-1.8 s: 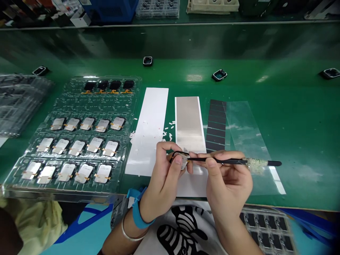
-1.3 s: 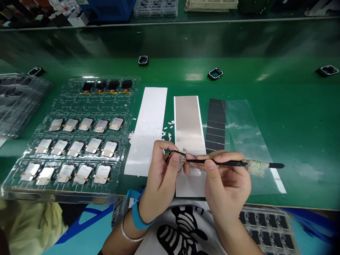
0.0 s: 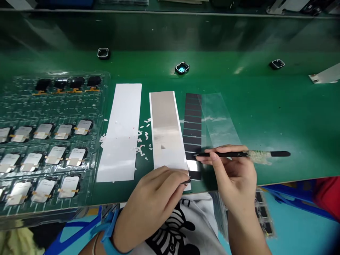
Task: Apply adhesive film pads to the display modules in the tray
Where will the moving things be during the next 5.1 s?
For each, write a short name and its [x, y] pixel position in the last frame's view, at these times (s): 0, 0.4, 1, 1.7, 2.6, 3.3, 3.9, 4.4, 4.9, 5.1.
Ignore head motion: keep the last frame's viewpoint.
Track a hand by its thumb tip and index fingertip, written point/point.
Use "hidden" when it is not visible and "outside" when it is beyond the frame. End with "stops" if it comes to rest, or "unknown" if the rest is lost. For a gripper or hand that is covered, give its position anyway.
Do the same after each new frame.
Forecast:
black tweezers with tape wad: [240, 154] [243, 149] [235, 155] [234, 154] [260, 163] [249, 181] [233, 180] [231, 181] [233, 183] [231, 184]
small display module with orange flex cable: [185, 182] [173, 183] [189, 173] [183, 170] [168, 168] [170, 157] [167, 156] stops
left hand: [181, 183]/[188, 180] [173, 186]/[181, 181] [188, 177]/[194, 173] [185, 173]/[192, 168] [181, 171]/[181, 169] [177, 162]/[184, 145] [172, 159]/[177, 135] [168, 161]/[174, 134] stops
right hand: [211, 153]/[211, 155] [213, 148]/[215, 149] [209, 156]/[210, 157] [209, 157]/[212, 158] [225, 160]/[235, 160] [202, 168]/[215, 172] [194, 166]/[207, 169] [191, 164]/[202, 169] [191, 166]/[206, 169] [189, 167]/[201, 171]

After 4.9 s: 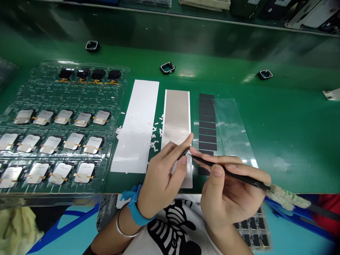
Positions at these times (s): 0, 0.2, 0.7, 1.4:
black tweezers with tape wad: [258, 184] [255, 185] [261, 182] [268, 182]
left hand: [185, 157]/[192, 133] [184, 157]/[192, 133] [186, 157]/[194, 137] [181, 155]/[193, 142]
right hand: [210, 165]/[229, 168] [207, 166]/[224, 170] [217, 164]/[232, 167] [223, 163]/[241, 166]

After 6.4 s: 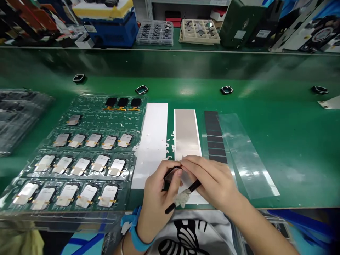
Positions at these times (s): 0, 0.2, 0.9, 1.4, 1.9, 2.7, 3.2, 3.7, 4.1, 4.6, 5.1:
black tweezers with tape wad: [190, 190] [191, 189] [185, 144] [197, 152] [199, 157] [187, 155] [190, 150] [297, 153] [250, 162] [218, 156] [216, 155]
small display module with orange flex cable: [171, 174] [174, 172] [175, 174] [171, 170] [171, 171] [169, 168] [180, 176] [191, 184] [199, 190] [201, 194] [200, 194]
left hand: [178, 172]/[180, 168] [180, 172]/[183, 170] [178, 173]/[179, 175] [173, 169]/[172, 173] [172, 169]/[171, 170] unknown
right hand: [189, 168]/[182, 165] [192, 167]/[183, 167] [175, 149]/[176, 152] [175, 166]/[179, 171] [175, 165]/[177, 170] [173, 174]/[174, 168] [175, 160]/[178, 164] [281, 151]/[257, 153] [220, 164]/[225, 161] [192, 158]/[195, 160] [194, 158]/[197, 160]

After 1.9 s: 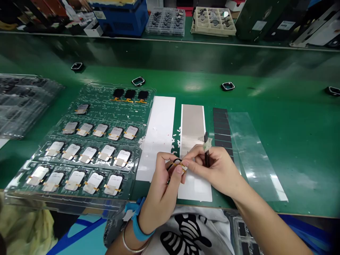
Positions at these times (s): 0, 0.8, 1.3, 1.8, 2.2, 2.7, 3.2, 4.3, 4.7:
black tweezers with tape wad: [207, 154] [194, 152] [197, 147] [322, 159] [262, 164] [227, 156] [224, 154] [256, 177] [249, 174]
small display module with orange flex cable: [177, 166] [175, 163] [186, 172] [196, 181] [204, 187] [206, 192] [205, 191] [192, 169] [189, 170]
white backing sheet with beige film pads: [194, 144] [194, 144] [194, 144] [194, 144] [194, 144] [200, 148] [198, 147] [200, 153] [200, 153]
right hand: [182, 161]/[182, 166] [179, 170]/[180, 163] [182, 155]/[185, 160] [303, 155]/[273, 156] [228, 163]/[234, 161] [199, 155]/[201, 158] [200, 155]/[203, 157] [221, 169]/[235, 173] [217, 171]/[230, 173]

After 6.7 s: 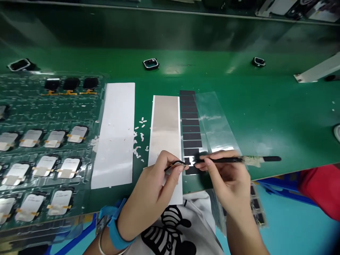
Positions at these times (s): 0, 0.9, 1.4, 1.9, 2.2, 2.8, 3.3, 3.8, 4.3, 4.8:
black tweezers with tape wad: [235, 159] [238, 159] [241, 159] [233, 158] [233, 158] [241, 160] [274, 212] [232, 185] [222, 177] [220, 177]
small display module with orange flex cable: [177, 165] [171, 168] [173, 166] [173, 162] [175, 161] [176, 168] [173, 165] [163, 155] [161, 152] [160, 152]
left hand: [179, 167]/[179, 171] [181, 166]/[183, 171] [179, 159]/[185, 161] [181, 161]/[184, 162] [182, 162]/[184, 161] [179, 162]/[190, 163] [184, 168]/[189, 158] [167, 156]/[173, 129] [163, 157]/[168, 127] [162, 156]/[166, 126]
right hand: [207, 162]/[209, 160] [209, 159]/[215, 157] [213, 157]/[219, 157] [205, 159]/[208, 158] [204, 159]/[207, 158] [210, 159]/[217, 158] [220, 187]/[246, 194] [181, 166]/[196, 172] [179, 161]/[191, 164] [180, 162]/[194, 164]

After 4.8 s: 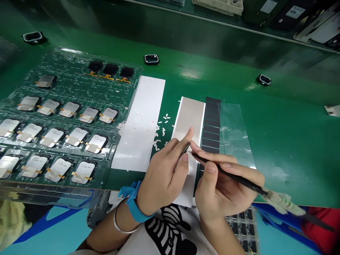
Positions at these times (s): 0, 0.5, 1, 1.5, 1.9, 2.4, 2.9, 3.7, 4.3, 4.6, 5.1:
black tweezers with tape wad: [254, 187] [251, 185] [255, 182] [252, 189] [259, 189] [227, 183] [214, 175] [240, 185] [187, 171] [183, 174] [183, 169]
small display module with orange flex cable: [185, 149] [184, 150] [184, 152] [184, 152] [182, 150] [15, 65] hidden hidden [36, 77] stops
small display module with orange flex cable: [95, 66] [95, 66] [95, 66] [95, 66] [95, 66] [95, 66] [95, 66] [85, 58] [155, 147] [158, 150] [159, 150]
left hand: [186, 154]/[195, 127] [185, 154]/[193, 127] [187, 153]/[197, 127] [185, 153]/[193, 127] [187, 153]/[194, 134] [43, 73]/[49, 68] [58, 45]/[61, 52] [89, 64]/[81, 37] [162, 149]/[164, 146] [165, 149]/[170, 147] [166, 150]/[169, 150]
right hand: [205, 163]/[227, 168] [201, 163]/[218, 168] [209, 162]/[227, 167] [200, 166]/[211, 169] [212, 164]/[233, 170] [206, 171]/[217, 170] [202, 171]/[221, 171] [201, 167]/[219, 173] [171, 151]/[170, 147] [176, 149]/[171, 145] [176, 145]/[171, 143]

